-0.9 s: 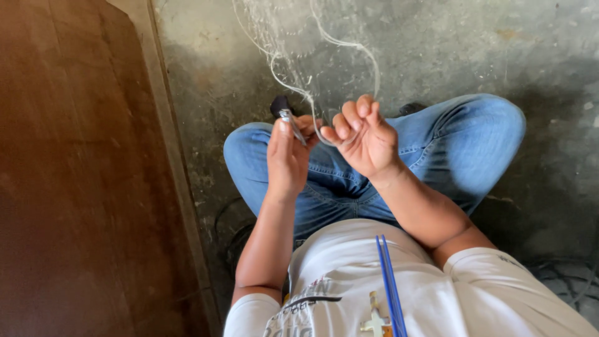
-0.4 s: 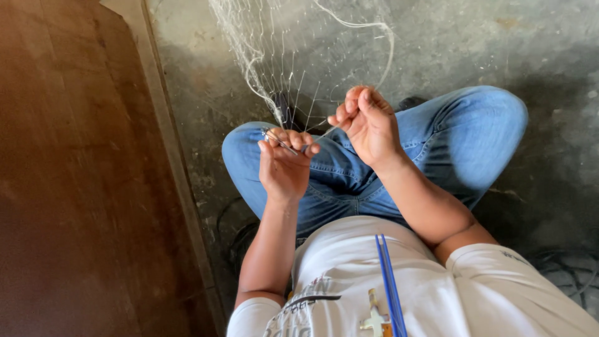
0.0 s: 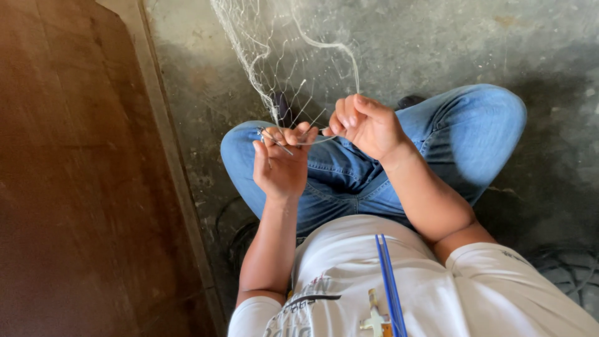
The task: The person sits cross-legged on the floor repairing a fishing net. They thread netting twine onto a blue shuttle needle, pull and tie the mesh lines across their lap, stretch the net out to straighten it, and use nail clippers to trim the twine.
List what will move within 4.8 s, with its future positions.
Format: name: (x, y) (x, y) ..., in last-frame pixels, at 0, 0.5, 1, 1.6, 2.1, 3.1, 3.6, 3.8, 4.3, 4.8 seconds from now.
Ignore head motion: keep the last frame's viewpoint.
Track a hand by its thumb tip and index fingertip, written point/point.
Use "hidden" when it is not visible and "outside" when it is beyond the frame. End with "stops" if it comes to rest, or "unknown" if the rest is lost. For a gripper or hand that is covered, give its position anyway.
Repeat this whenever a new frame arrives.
silver nail clippers: (271, 140) (276, 141) (294, 140) (317, 152) (335, 144) (334, 143) (336, 143) (335, 143) (333, 141) (332, 146)
white fishing net: (290, 61) (304, 61) (313, 60) (335, 57) (330, 58) (328, 57) (327, 58) (326, 58) (323, 58) (328, 60)
left hand: (252, 143)/(279, 139) (258, 145)/(283, 142) (281, 140)/(304, 140) (316, 154)/(321, 141) (330, 146)/(348, 142) (329, 144)/(347, 142) (331, 143)/(345, 142) (332, 143)/(345, 143) (335, 143)/(344, 144) (335, 154)/(343, 148)
right hand: (357, 97)/(356, 123) (361, 99)/(353, 112) (390, 95)/(376, 119) (384, 119)/(371, 133) (383, 130)/(361, 145) (373, 134)/(354, 145) (368, 135)/(352, 145) (366, 136)/(349, 146) (364, 134)/(348, 146) (380, 105)/(367, 119)

